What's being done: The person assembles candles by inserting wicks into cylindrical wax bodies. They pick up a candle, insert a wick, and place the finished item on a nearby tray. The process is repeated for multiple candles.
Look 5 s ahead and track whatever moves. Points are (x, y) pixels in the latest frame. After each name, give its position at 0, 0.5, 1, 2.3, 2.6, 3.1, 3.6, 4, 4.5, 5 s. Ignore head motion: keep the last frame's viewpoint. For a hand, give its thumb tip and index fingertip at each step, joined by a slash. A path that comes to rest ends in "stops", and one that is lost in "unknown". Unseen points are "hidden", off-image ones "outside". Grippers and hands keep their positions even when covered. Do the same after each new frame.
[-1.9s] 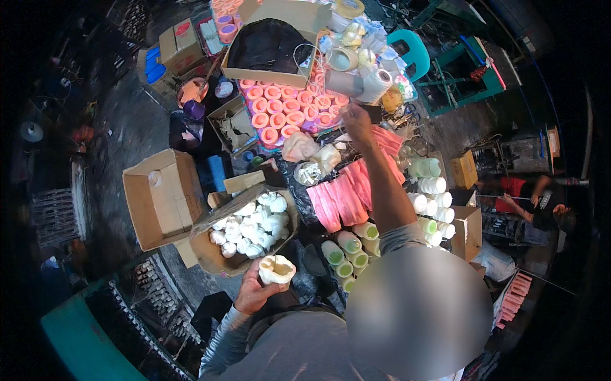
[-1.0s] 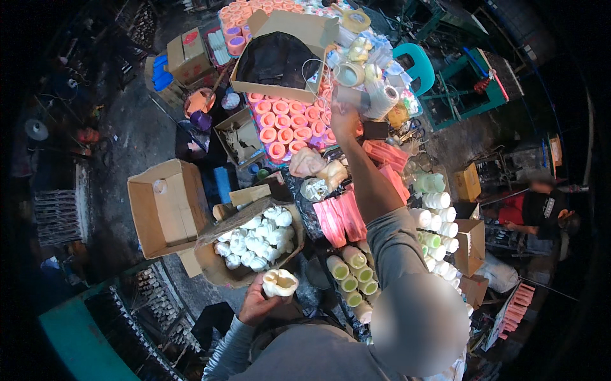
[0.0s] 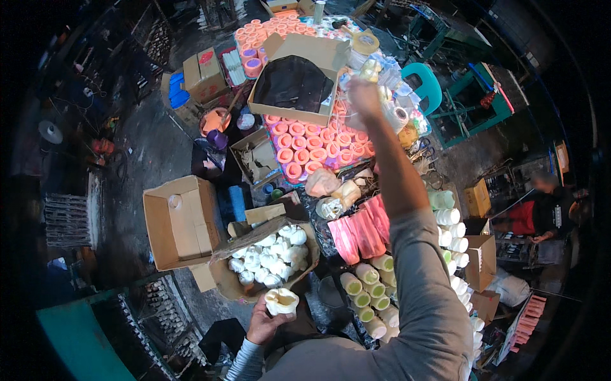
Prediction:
cream hollow candle mold: (282, 302) (313, 308) (379, 371) outside outside outside outside outside outside outside
white wick string: (355, 101) (511, 267) outside outside outside outside outside outside stops
left hand: (290, 315)/(282, 293) (317, 328)/(319, 302) outside/(382, 365) outside outside outside outside outside outside outside
right hand: (352, 80)/(347, 85) (532, 241)/(519, 240) outside outside outside outside outside outside outside outside

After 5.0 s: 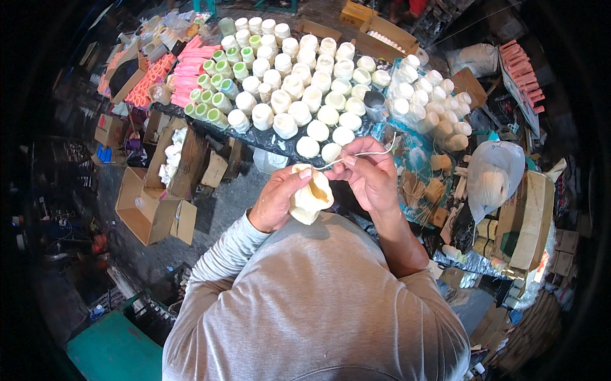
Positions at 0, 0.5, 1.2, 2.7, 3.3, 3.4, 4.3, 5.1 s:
cream hollow candle mold: (310, 194) (311, 193) (314, 195) (342, 202) (330, 156) (324, 143) (316, 128) (350, 160)
white wick string: (363, 153) (359, 156) (361, 166) (407, 142) (381, 148) (373, 150) (337, 158) (354, 156)
thin metal wicking needle: (317, 170) hidden hidden hidden (345, 188) (349, 185) (345, 179) hidden
left hand: (307, 171)/(326, 177) (307, 173)/(322, 179) (316, 170)/(329, 182) (349, 184)/(349, 182) (302, 111)/(327, 125) (287, 103)/(315, 114) (291, 91)/(316, 102) (335, 169)/(336, 157)
right hand: (349, 159)/(348, 149) (341, 162)/(341, 153) (336, 171)/(330, 167) (380, 145)/(373, 149) (352, 197)/(348, 197) (364, 206)/(360, 205) (358, 188)/(361, 164) (363, 160)/(357, 145)

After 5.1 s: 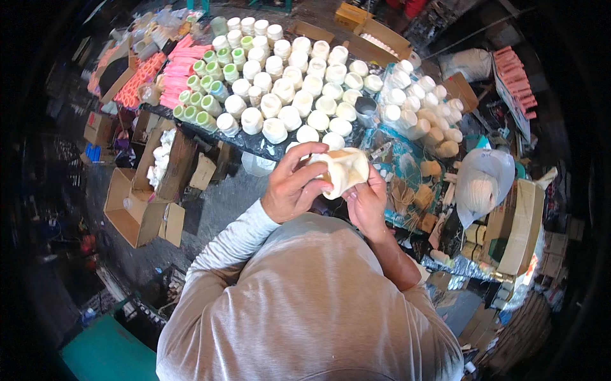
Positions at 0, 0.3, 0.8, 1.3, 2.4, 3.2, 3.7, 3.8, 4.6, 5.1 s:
cream hollow candle mold: (341, 171) (317, 159) (318, 158) (337, 172) (380, 180) (364, 167) (349, 171) (351, 172) (377, 152) (374, 154)
white wick string: (345, 167) (352, 166) (358, 175) hidden (361, 168) hidden hidden hidden hidden hidden
left hand: (325, 181)/(327, 169) (306, 167)/(315, 156) (306, 163)/(313, 148) (323, 172)/(335, 163) (360, 158)/(364, 162) (358, 176)/(361, 156) (348, 181)/(344, 161) (351, 181)/(348, 162) (371, 176)/(366, 152) (364, 209)/(363, 210)
right hand: (353, 171)/(348, 155) (355, 176)/(351, 154) (369, 196)/(364, 182) (365, 201)/(363, 200) (381, 186)/(379, 175) (384, 165)/(388, 170) (380, 163)/(399, 162) (387, 169)/(405, 168) (380, 179)/(383, 176) (375, 154)/(382, 151)

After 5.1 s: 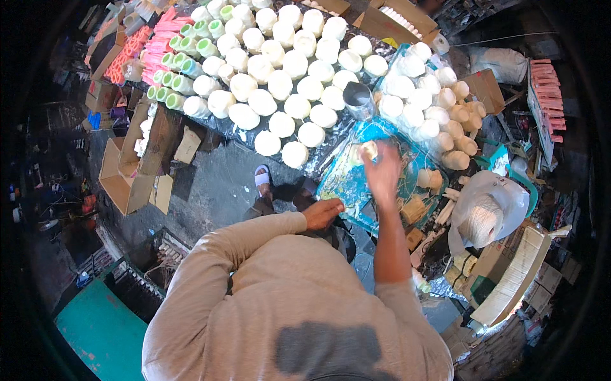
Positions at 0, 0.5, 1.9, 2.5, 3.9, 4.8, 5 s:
metal pouring cup: (359, 100) (407, 131) (421, 166) stops
left hand: (340, 213)/(340, 212) (323, 202)/(320, 206) (280, 196)/(281, 201) (272, 193)/(272, 197) (233, 208)/(236, 203) (230, 186)/(236, 180) (256, 178)/(261, 169)
right hand: (361, 154)/(373, 150) (413, 153)/(404, 161) (345, 111)/(352, 103) (350, 100)/(354, 100) (374, 202)/(368, 200) (400, 227)/(400, 232) (403, 210)/(412, 218)

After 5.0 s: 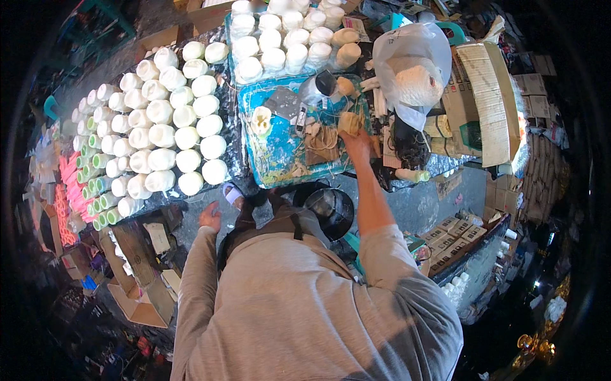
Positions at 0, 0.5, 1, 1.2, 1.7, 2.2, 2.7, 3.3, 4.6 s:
cream hollow candle mold: (349, 124) (336, 147) (283, 203) (271, 182) (236, 210) (192, 232) (179, 244) (178, 245) (205, 197)
left hand: (218, 214)/(216, 203) (283, 205)/(280, 181) (297, 215)/(286, 166) (273, 203)/(236, 163) (267, 222)/(243, 175) (219, 222)/(193, 202) (207, 232)/(183, 216) (196, 228)/(168, 220) (210, 205)/(210, 187)
right hand: (345, 132)/(360, 132) (341, 157)/(343, 149) (285, 200)/(288, 164) (275, 193)/(280, 166) (270, 203)/(261, 181) (238, 236)/(217, 227) (213, 254)/(189, 249) (198, 248)/(185, 245) (216, 218)/(214, 180)

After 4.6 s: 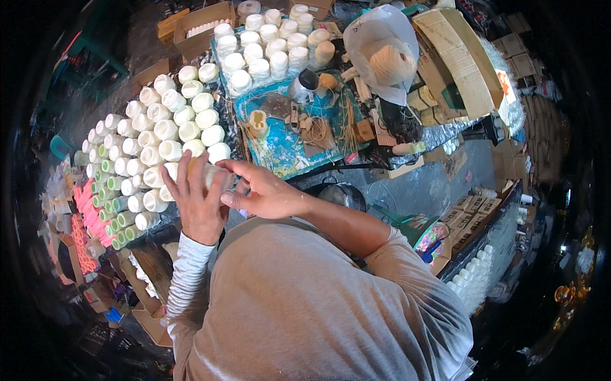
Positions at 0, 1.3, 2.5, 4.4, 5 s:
cream hollow candle mold: (214, 178) (232, 215) (224, 264) (246, 253) (244, 259)
thin wooden stick: hidden hidden hidden (228, 216) (237, 268)
left hand: (220, 192)/(217, 171) (235, 230)/(236, 212) (239, 279)/(222, 254) (258, 278)/(243, 243) (252, 273)/(232, 253)
right hand: (225, 196)/(221, 166) (302, 148)/(301, 146) (273, 161)/(275, 158) (220, 193)/(217, 194) (257, 266)/(241, 261)

